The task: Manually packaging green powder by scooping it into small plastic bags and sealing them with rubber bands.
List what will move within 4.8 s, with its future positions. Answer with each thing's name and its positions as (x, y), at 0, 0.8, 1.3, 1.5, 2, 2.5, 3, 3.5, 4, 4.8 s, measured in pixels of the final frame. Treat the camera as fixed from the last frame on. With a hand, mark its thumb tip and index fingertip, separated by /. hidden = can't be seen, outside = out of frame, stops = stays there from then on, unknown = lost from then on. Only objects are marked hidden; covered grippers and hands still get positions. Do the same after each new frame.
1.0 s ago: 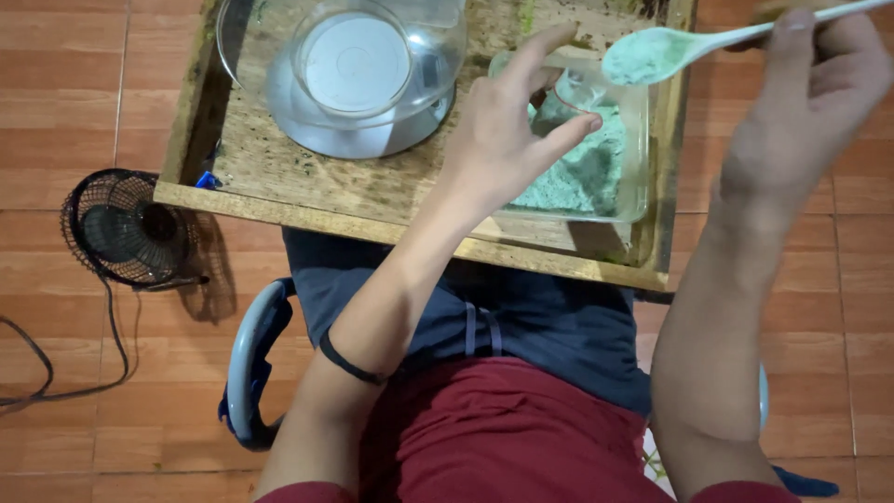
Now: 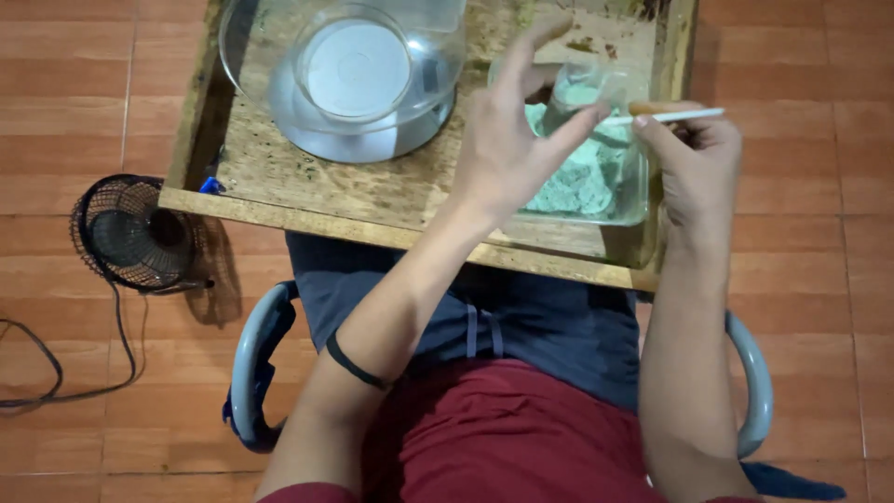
white plastic spoon: (657, 117) (682, 108) stops
small clear zip bag with green powder: (577, 95) (588, 117) (572, 115) (569, 118) (538, 126) stops
left hand: (609, 116)/(575, 29) (576, 178)/(557, 113) (573, 167)/(554, 132) (570, 154)/(558, 128) (529, 147)/(521, 106) (528, 138)/(526, 88) (529, 136)/(529, 81) (532, 134)/(539, 82) (531, 133)/(543, 83) (524, 136)/(535, 86)
right hand: (636, 117)/(642, 105) (559, 141)/(572, 120) (577, 124)/(592, 114) (573, 121)/(593, 110) (588, 120)/(604, 93) (574, 125)/(588, 102) (570, 119)/(574, 113) (573, 124)/(579, 96) (571, 123)/(577, 114) (567, 122)/(570, 127)

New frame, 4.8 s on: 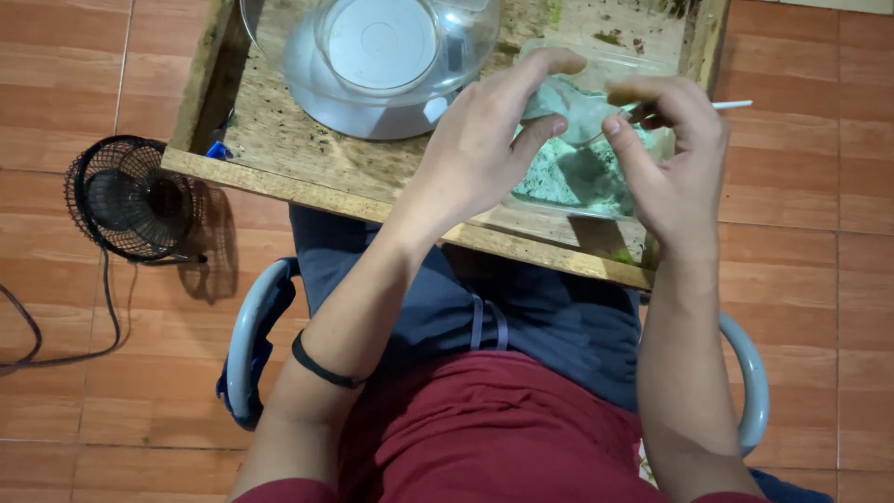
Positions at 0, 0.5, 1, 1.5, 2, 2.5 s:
small clear zip bag with green powder: (573, 109) (550, 130) (572, 99) (611, 107) (604, 123) (602, 114)
left hand: (559, 122)/(579, 69) (542, 160)/(548, 90) (570, 153)/(554, 84) (637, 167)/(604, 69) (622, 184)/(625, 151) (609, 176)/(571, 158)
right hand: (603, 111)/(604, 117) (591, 97)/(598, 103) (696, 52)/(669, 39) (652, 85)/(655, 77) (651, 97)/(641, 103) (635, 131)/(641, 83)

